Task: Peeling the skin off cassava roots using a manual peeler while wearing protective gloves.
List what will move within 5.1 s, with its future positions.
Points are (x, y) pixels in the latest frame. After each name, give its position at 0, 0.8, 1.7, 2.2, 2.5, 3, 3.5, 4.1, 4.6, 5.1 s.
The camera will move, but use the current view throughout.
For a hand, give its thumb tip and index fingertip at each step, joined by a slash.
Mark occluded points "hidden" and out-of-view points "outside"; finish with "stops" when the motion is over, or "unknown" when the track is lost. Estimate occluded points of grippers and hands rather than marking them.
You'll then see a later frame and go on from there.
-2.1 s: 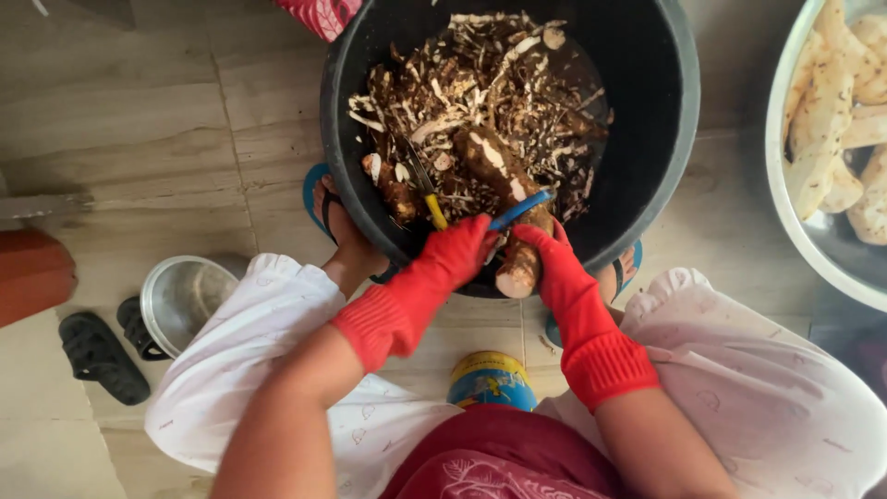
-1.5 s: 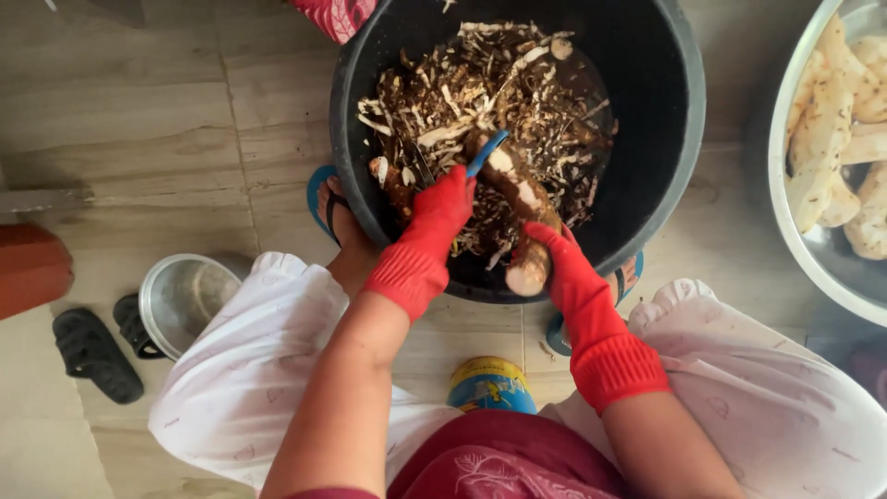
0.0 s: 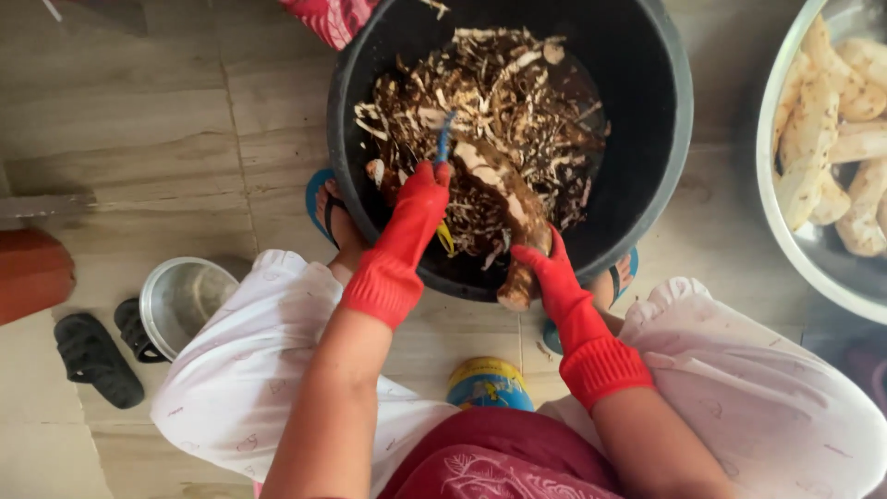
long curved cassava root: (520, 205) (524, 214) (523, 215) (524, 218) (524, 218) (521, 206) (482, 178) stops
blue hand peeler: (443, 143) (522, 217) (510, 205) (467, 168) (462, 167) (444, 167) (471, 182) (434, 135) (400, 132) (481, 179)
left hand: (449, 173)/(435, 175) (486, 229)/(479, 234) (483, 232)/(472, 215) (458, 192)/(445, 192) (448, 180)/(439, 186) (442, 191)/(435, 192) (453, 207)/(441, 210) (423, 159)/(412, 154) (400, 148)/(392, 151) (457, 197)/(442, 199)
right hand: (509, 248)/(542, 221) (497, 252)/(544, 213) (499, 257)/(545, 210) (498, 260)/(545, 213) (499, 258)/(546, 213) (505, 232)/(533, 206) (456, 212)/(493, 168) stops

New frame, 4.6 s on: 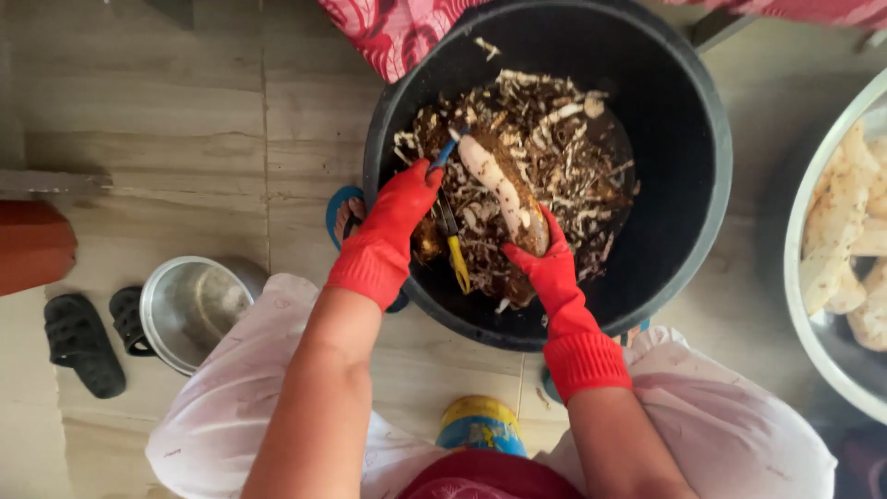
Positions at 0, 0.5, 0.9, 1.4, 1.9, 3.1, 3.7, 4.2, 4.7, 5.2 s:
long curved cassava root: (523, 216) (522, 216) (517, 223) (515, 222) (518, 224) (508, 231) (503, 235) (502, 241) stops
blue hand peeler: (443, 154) (519, 213) (446, 143) (443, 144) (442, 149) (450, 147) (445, 148) (447, 164) (457, 168) (503, 243)
left hand: (442, 170)/(432, 171) (493, 228)/(477, 226) (442, 162)/(428, 155) (438, 162)/(425, 157) (437, 163)/(422, 156) (440, 159)/(428, 150) (438, 168)/(425, 166) (438, 181)/(426, 175) (444, 186)/(430, 185) (480, 249)/(467, 244)
right hand: (495, 249)/(534, 208) (492, 248)/(531, 205) (493, 249)/(528, 206) (488, 250)/(525, 207) (492, 253)/(525, 212) (491, 262)/(522, 218) (492, 268)/(520, 228) (496, 275)/(518, 238) stops

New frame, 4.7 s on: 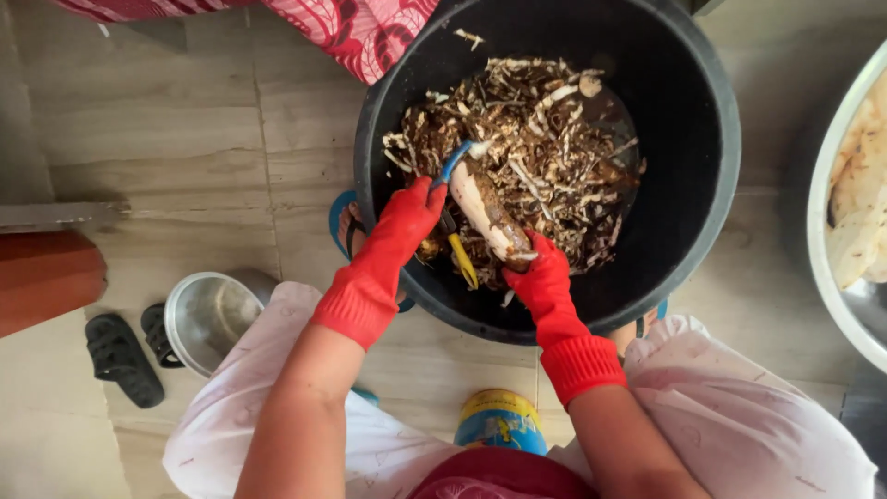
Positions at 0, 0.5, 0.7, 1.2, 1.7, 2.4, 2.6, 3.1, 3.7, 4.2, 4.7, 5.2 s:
long curved cassava root: (507, 238) (505, 235) (509, 238) (507, 246) (498, 240) (503, 247) (507, 249) (524, 224) stops
blue hand peeler: (452, 164) (502, 237) (458, 159) (469, 180) (469, 198) (442, 162) (440, 164) (510, 223) (430, 161) (439, 153) (453, 156) (439, 150)
left hand: (439, 183)/(427, 182) (478, 245)/(466, 240) (445, 198)/(431, 191) (446, 200)/(434, 196) (448, 220)/(437, 218) (461, 186)/(436, 174) (463, 191)/(437, 183) (484, 244)/(477, 235) (438, 192)/(436, 190) (433, 173)/(421, 169) (450, 191)/(440, 192) (437, 185)/(424, 187)
right hand: (501, 269)/(521, 230) (502, 272)/(519, 233) (501, 272)/(518, 229) (503, 273)/(519, 233) (502, 271)/(519, 232) (551, 235)/(587, 227) (562, 229)/(579, 247) (583, 200)/(599, 202) (582, 192)/(592, 203) (589, 199)/(583, 205) (591, 200)/(604, 200) (586, 199)/(604, 195)

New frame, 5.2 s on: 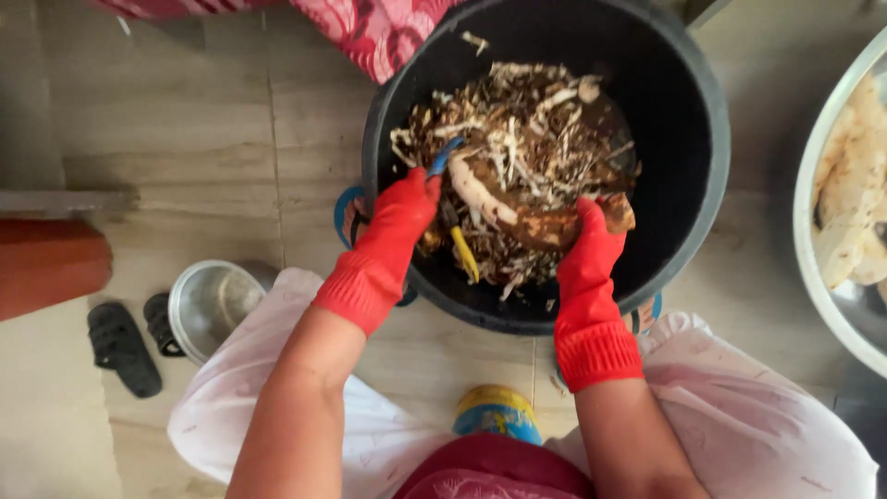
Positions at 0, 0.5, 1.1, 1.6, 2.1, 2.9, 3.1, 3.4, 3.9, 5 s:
long curved cassava root: (524, 223) (528, 236) (530, 219) (526, 217) (527, 217) (514, 212) (516, 214) (509, 206) (502, 205) (511, 215)
blue hand peeler: (442, 157) (441, 171) (447, 154) (449, 170) (445, 170) (502, 205) (440, 166) (491, 195) (479, 185) (456, 188)
left hand: (439, 189)/(426, 193) (436, 182)/(423, 179) (442, 179)/(428, 183) (444, 198)/(433, 203) (447, 200)/(439, 206) (481, 226)/(472, 231) (436, 192)/(427, 193) (473, 217)/(463, 218) (470, 203)/(458, 212) (455, 210)/(445, 215)
right hand: (581, 206)/(598, 204) (576, 202)/(592, 204) (555, 192)/(592, 187) (557, 193)/(594, 183) (557, 196)/(594, 183) (532, 210)/(564, 191) (525, 216)/(555, 196) (517, 218)/(545, 196) (505, 228)/(529, 204) (523, 225)/(564, 195)

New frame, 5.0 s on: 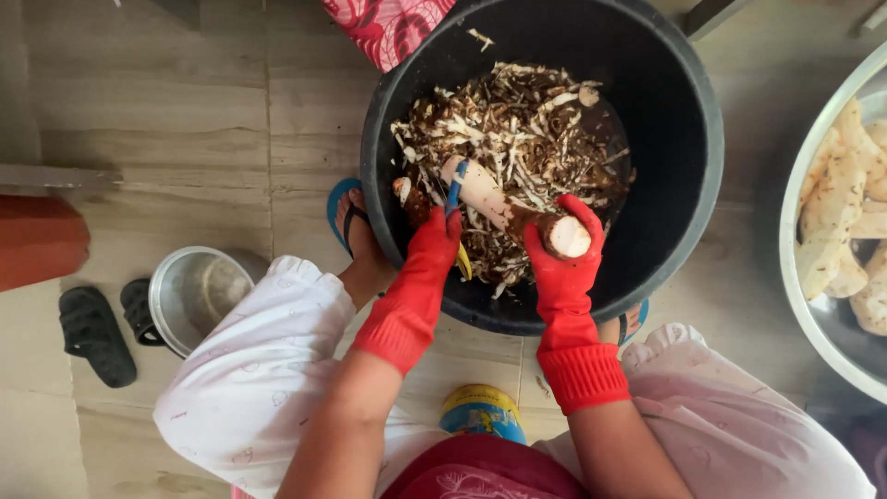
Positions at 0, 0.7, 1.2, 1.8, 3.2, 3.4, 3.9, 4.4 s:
long curved cassava root: (514, 219) (568, 258) (556, 237) (551, 243) (559, 235) stops
blue hand peeler: (455, 189) (488, 195) (497, 201) (477, 191) (526, 213) (497, 161) stops
left hand: (453, 211)/(442, 215) (475, 227)/(487, 227) (501, 250)/(495, 246) (477, 209)/(464, 208) (509, 232)/(495, 230) (499, 180)/(483, 190) stops
right hand: (526, 229)/(569, 201) (644, 176)/(672, 142) (531, 262)/(541, 244) (532, 264)/(554, 243) (573, 260)/(545, 266) (575, 258)/(545, 263) (579, 253)/(553, 260) (581, 252)/(554, 260)

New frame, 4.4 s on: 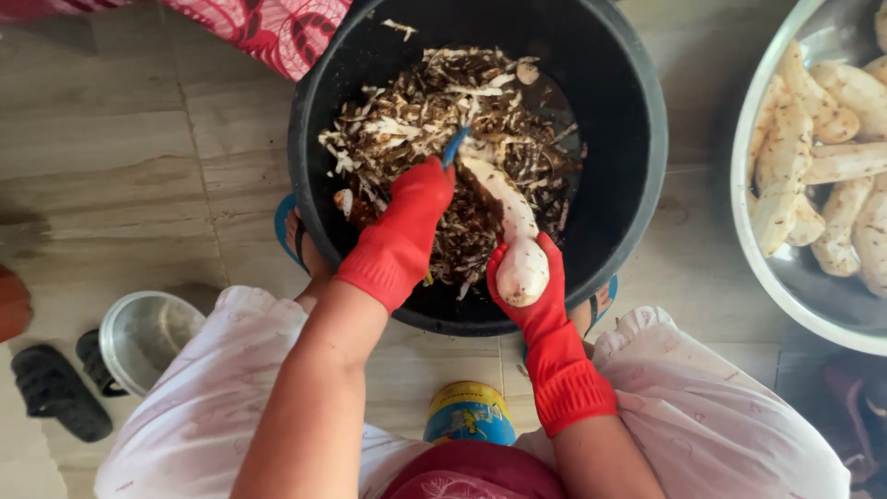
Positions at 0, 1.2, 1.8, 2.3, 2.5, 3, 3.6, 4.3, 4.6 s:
long curved cassava root: (517, 216) (505, 232) (467, 224) (475, 227) (469, 227) (466, 235) (472, 225) (485, 209) (473, 221)
blue hand peeler: (453, 147) (485, 204) (466, 220) (465, 220) (422, 180) (371, 183) (418, 167) (409, 173) (414, 166)
left hand: (454, 169)/(435, 173) (470, 225)/(453, 222) (444, 244)/(435, 237) (446, 243)/(427, 244) (421, 222)/(407, 222) (380, 193)/(370, 198) (408, 192)/(399, 191) (411, 212)/(409, 219) (416, 198)/(404, 198)
right hand: (544, 233)/(517, 243) (490, 269)/(501, 251) (447, 272)/(469, 227) (454, 268)/(469, 230) (449, 270)/(466, 228) (442, 275)/(470, 220) (454, 271)/(474, 221) (461, 250)/(493, 208) (455, 257)/(483, 213)

